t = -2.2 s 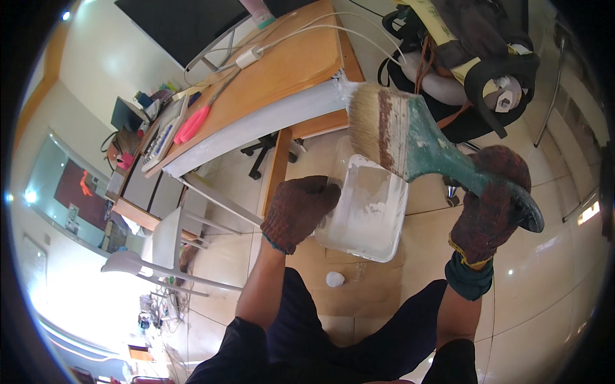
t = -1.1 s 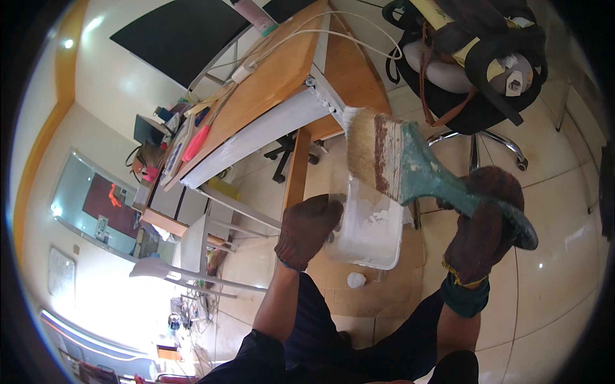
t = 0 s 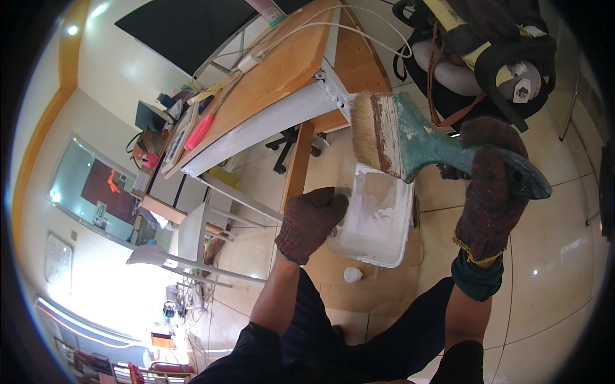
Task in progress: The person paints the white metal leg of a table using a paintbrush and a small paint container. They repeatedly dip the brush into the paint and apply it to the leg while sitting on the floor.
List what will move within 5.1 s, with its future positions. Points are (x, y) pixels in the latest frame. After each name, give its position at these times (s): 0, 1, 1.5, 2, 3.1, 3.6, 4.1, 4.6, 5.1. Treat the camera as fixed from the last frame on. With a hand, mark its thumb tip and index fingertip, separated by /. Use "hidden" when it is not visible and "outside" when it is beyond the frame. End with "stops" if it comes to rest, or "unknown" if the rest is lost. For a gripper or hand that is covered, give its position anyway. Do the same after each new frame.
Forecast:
green-handled paintbrush: (425, 144) (439, 119) (436, 155) (428, 160) (424, 169) (444, 166) (464, 227) (417, 178) (437, 172)
clear plastic paint container: (373, 213) (379, 212) (374, 219) (374, 222) (369, 226) (357, 231) (350, 236) (371, 240) (369, 248)
left hand: (344, 198)/(341, 206) (345, 202)/(341, 211) (344, 207)/(343, 204) (344, 210)/(342, 211) (341, 217)/(338, 220) (334, 218)/(330, 222) (333, 219)/(332, 220) (358, 219)/(359, 220) (356, 228)/(360, 229)
right hand: (473, 156)/(484, 123) (505, 138)/(502, 113) (490, 151)/(487, 130) (475, 169)/(479, 146) (484, 197)/(487, 163) (500, 212)/(502, 182) (493, 287)/(502, 254) (432, 218)/(461, 186) (435, 239)/(497, 187)

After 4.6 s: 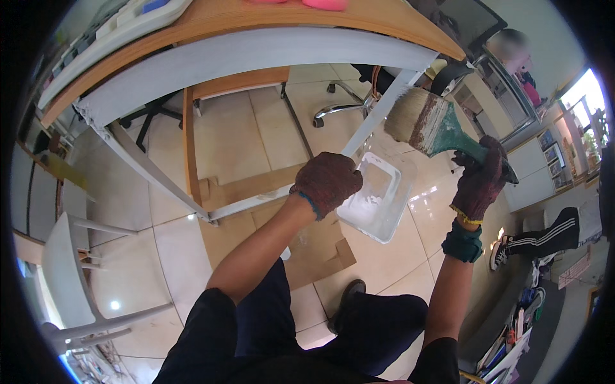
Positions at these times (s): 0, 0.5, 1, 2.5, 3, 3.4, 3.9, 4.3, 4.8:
green-handled paintbrush: (451, 135) (472, 133) (450, 132) (464, 124) (467, 138) (450, 134) (467, 164) (456, 187) (407, 185)
clear plastic paint container: (375, 194) (375, 202) (370, 202) (376, 209) (369, 210) (364, 211) (351, 218) (336, 212) (305, 208)
left hand: (356, 177)/(343, 180) (355, 186)/(343, 191) (345, 186)/(340, 187) (346, 199)/(340, 198) (339, 204)/(332, 204) (337, 201)/(328, 204) (330, 207)/(320, 211) (312, 203)/(304, 207) (280, 198)/(271, 201)
right hand: (495, 153)/(485, 141) (515, 157)/(509, 142) (492, 150)/(486, 136) (504, 148)/(497, 134) (504, 166)/(501, 152) (497, 157)/(493, 143) (492, 195)/(495, 179) (491, 209)/(478, 194) (451, 206)/(435, 196)

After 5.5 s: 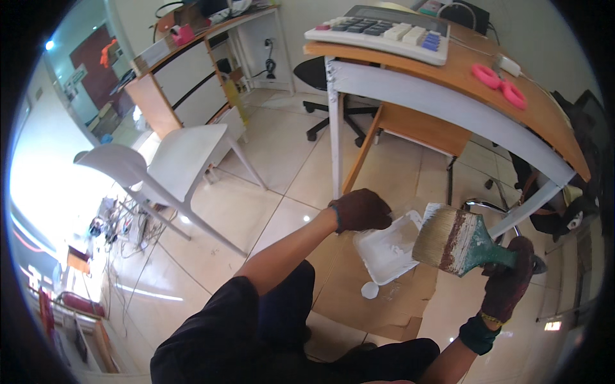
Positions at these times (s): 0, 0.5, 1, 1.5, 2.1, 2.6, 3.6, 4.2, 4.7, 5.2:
green-handled paintbrush: (477, 249) (453, 239) (456, 229) (438, 214) (422, 234) (417, 240) (425, 235) (429, 228) (424, 234) (411, 238)
clear plastic paint container: (392, 244) (385, 245) (391, 228) (386, 229) (394, 233) (390, 238) (391, 241) (383, 230) (382, 230) (374, 232)
left hand: (387, 219)/(374, 218) (384, 223)/(373, 218) (380, 205)/(372, 202) (386, 202)/(369, 203) (388, 215)/(377, 211) (392, 220)/(384, 214) (387, 219)/(378, 216) (374, 209)/(364, 208) (374, 212)/(364, 211) (366, 213)/(356, 214)
right hand: (525, 251)/(516, 241) (494, 242)/(495, 224) (496, 229)/(496, 201) (474, 190)/(463, 171) (451, 204)/(438, 194) (439, 209)/(431, 196) (449, 207)/(438, 197) (452, 201)/(444, 191) (447, 200)/(442, 203) (435, 206)/(435, 208)

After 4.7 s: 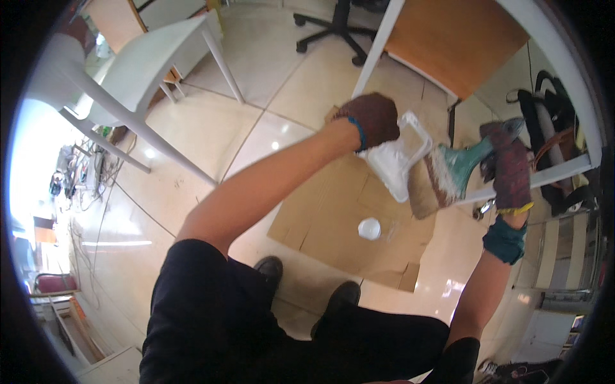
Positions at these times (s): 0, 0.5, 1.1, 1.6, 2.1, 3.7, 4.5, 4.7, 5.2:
green-handled paintbrush: (459, 165) (450, 166) (398, 179) (384, 195) (396, 172) (390, 175) (373, 169) (382, 164) (383, 163)
clear plastic paint container: (399, 154) (392, 154) (341, 169) (335, 184) (337, 168) (315, 163) (322, 166) (323, 167) (334, 173)
left hand: (393, 130)/(377, 128) (386, 128)/(369, 130) (325, 157)/(313, 161) (323, 177)/(319, 181) (321, 158)/(317, 161) (297, 159)/(294, 164) (304, 162)/(299, 167) (305, 164)/(301, 169) (315, 170)/(311, 176)
right hand: (495, 130)/(482, 134) (488, 132)/(479, 136) (434, 164)/(427, 156) (415, 196)/(414, 188) (423, 178)/(423, 170) (411, 187)/(413, 179) (381, 184)/(380, 173) (388, 181)/(387, 171) (391, 183)/(391, 171)

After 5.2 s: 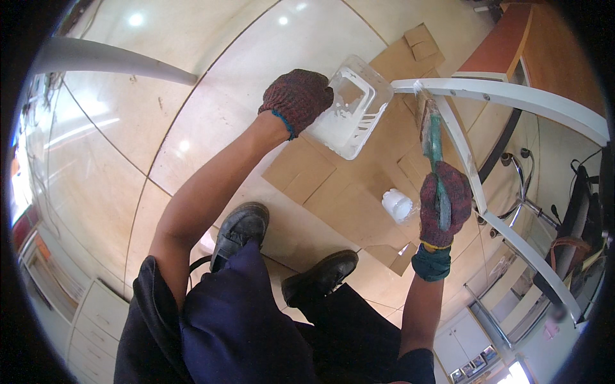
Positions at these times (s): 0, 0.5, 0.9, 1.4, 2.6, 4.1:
green-handled paintbrush: (433, 144) (426, 149) (402, 126) (403, 134) (420, 134) (418, 142)
clear plastic paint container: (353, 107) (350, 107) (340, 105) (344, 106) (350, 111) (350, 113)
left hand: (327, 92)/(318, 95) (325, 93)/(315, 95) (315, 93)/(305, 94) (318, 93)/(307, 96) (324, 97)/(312, 98) (324, 98)/(313, 97)
right hand: (427, 176)/(437, 165) (418, 177)/(428, 166) (399, 147)/(403, 133) (398, 158)/(403, 143) (406, 164)/(414, 147) (405, 169)/(417, 156)

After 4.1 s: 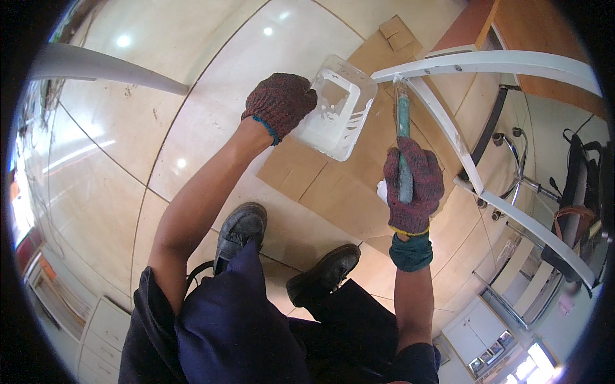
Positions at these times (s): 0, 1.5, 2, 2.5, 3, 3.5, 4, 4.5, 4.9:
green-handled paintbrush: (404, 125) (409, 134) (393, 135) (404, 132) (405, 119) (404, 115) (399, 114) stops
clear plastic paint container: (336, 108) (330, 108) (298, 93) (284, 78) (283, 85) (281, 87) (280, 91) (280, 93) (285, 95)
left hand: (310, 95)/(300, 97) (309, 93)/(297, 93) (280, 78)/(280, 72) (273, 64)/(269, 58) (270, 73)/(267, 66) (268, 75)/(264, 69) (267, 78)/(264, 74) (266, 82)/(263, 77) (270, 86)/(268, 79)
right hand: (394, 153)/(403, 137) (405, 157)/(416, 147) (417, 154)/(411, 149) (420, 152)/(413, 144) (410, 142)/(416, 132) (402, 139)/(417, 131) (396, 140)/(410, 129) (395, 140)/(411, 130) (391, 138)/(407, 131)

